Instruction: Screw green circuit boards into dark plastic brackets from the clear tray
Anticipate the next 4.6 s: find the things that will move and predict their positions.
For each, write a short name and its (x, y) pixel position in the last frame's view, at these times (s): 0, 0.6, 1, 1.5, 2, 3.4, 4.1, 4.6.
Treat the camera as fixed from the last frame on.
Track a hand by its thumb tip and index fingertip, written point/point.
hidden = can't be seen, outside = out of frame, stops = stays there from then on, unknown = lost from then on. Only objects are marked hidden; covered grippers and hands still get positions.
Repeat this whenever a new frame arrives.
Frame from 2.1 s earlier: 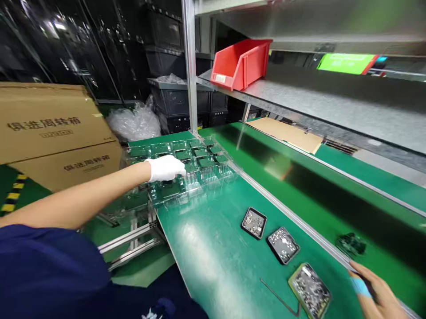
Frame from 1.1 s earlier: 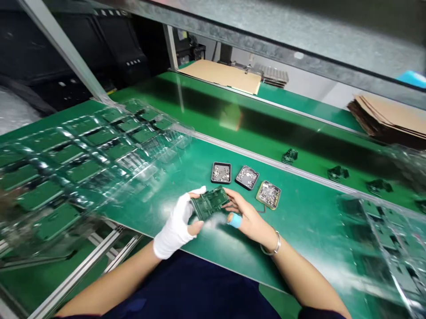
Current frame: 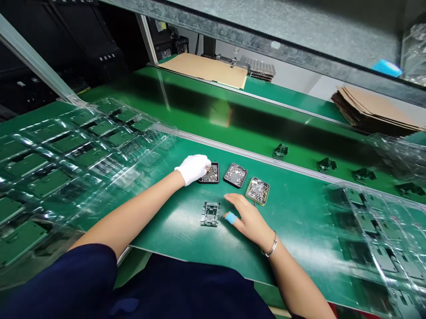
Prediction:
left hand: (207, 167)/(206, 171) (228, 214)/(217, 228) (210, 223)/(210, 198) (217, 225)/(219, 209) (216, 226)/(222, 210) (209, 212)/(210, 192) (215, 218)/(219, 200) (214, 223)/(221, 205)
right hand: (227, 214)/(223, 198) (228, 233)/(217, 229) (234, 208)/(233, 212) (223, 217)/(221, 218) (225, 215)/(220, 216) (236, 173)/(233, 174) (226, 209)/(225, 212) (230, 214)/(223, 212)

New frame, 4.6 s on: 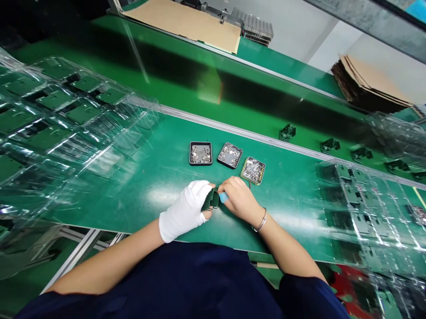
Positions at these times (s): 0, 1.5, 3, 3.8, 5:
dark green plastic bracket: (212, 200) (200, 193) (207, 192) (214, 197) (213, 197)
black L-shaped hex key: hidden (218, 190) (236, 187) stops
left hand: (208, 205)/(216, 187) (198, 201)/(199, 181) (208, 203)/(209, 178) (206, 194)/(206, 178) (211, 187)/(217, 184)
right hand: (225, 196)/(217, 194) (228, 190)/(220, 191) (216, 204)/(211, 201) (259, 166)/(254, 165) (220, 189)/(216, 190)

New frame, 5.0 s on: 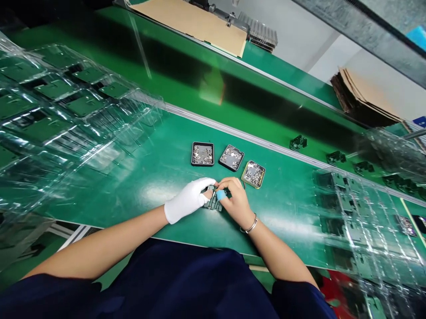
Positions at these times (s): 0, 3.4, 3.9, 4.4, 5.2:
dark green plastic bracket: (214, 199) (277, 134) stops
dark green plastic bracket: hidden outside (70, 221) (195, 218) (220, 203)
left hand: (213, 189)/(218, 186) outside unknown
right hand: (221, 191)/(218, 192) (253, 165)/(248, 156) (245, 171)/(243, 163) (209, 214)/(197, 189) (223, 205)/(222, 191)

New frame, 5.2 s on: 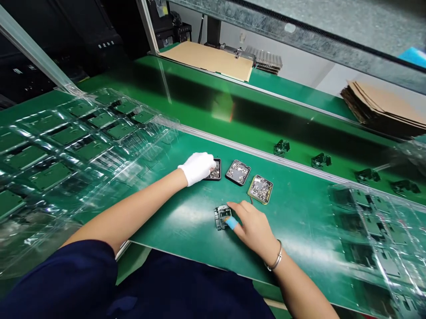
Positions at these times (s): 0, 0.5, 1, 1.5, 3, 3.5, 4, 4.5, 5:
dark green plastic bracket: (223, 217) (224, 217) (223, 220) (223, 220) (213, 216) (213, 218) (217, 213) (221, 215) (212, 202)
left hand: (210, 169)/(207, 172) (211, 170)/(210, 171) (213, 169)/(213, 171) (230, 205)/(224, 211) (215, 221)/(219, 205) (214, 224)/(220, 208) (218, 210)/(224, 205) (222, 217)/(224, 200) (211, 205)/(211, 187)
right hand: (228, 220)/(227, 206) (231, 212)/(233, 213) (242, 210)/(236, 210) (236, 220)/(225, 215) (224, 216)/(220, 218) (227, 215)/(222, 216) (225, 215)/(223, 216) (235, 204)/(231, 203) (236, 172)/(231, 173)

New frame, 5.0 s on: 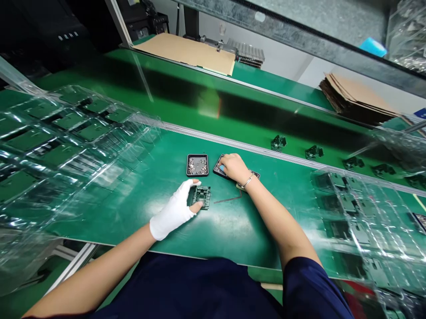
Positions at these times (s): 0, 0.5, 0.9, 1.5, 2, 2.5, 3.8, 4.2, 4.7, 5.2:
dark green plastic bracket: (200, 197) (201, 199) (198, 203) (199, 205) (199, 207) (200, 212) (196, 203) (197, 201) (205, 197) (204, 205)
black L-shaped hex key: (228, 200) (228, 200) hidden hidden hidden hidden (212, 200) (212, 207) (220, 201) (229, 195)
left hand: (200, 200)/(199, 182) (202, 206)/(202, 185) (200, 206)/(203, 190) (202, 209)/(206, 194) (198, 200)/(201, 199) (199, 196)/(199, 201) (195, 212)/(195, 193) (195, 212)/(196, 193) (199, 217)/(196, 184) (201, 212)/(203, 191)
right hand: (224, 165)/(220, 167) (227, 171)/(224, 174) (209, 198)/(208, 201) (211, 199)/(208, 202) (212, 202)/(204, 200) (211, 202)/(205, 203) (222, 205)/(212, 204) (221, 209)/(213, 208) (211, 203)/(214, 204) (254, 179)/(247, 179)

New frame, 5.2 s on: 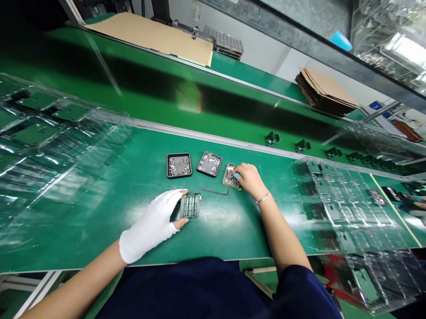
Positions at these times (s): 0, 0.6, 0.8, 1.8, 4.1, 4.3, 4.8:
dark green plastic bracket: (190, 206) (190, 206) (193, 207) (187, 206) (239, 130) stops
left hand: (187, 214)/(188, 192) (187, 204)/(188, 191) (193, 204)/(188, 214) (191, 194)/(194, 193) outside unknown
right hand: (240, 173)/(233, 174) (231, 180)/(226, 180) (201, 208)/(195, 209) (198, 197)/(194, 197) unknown

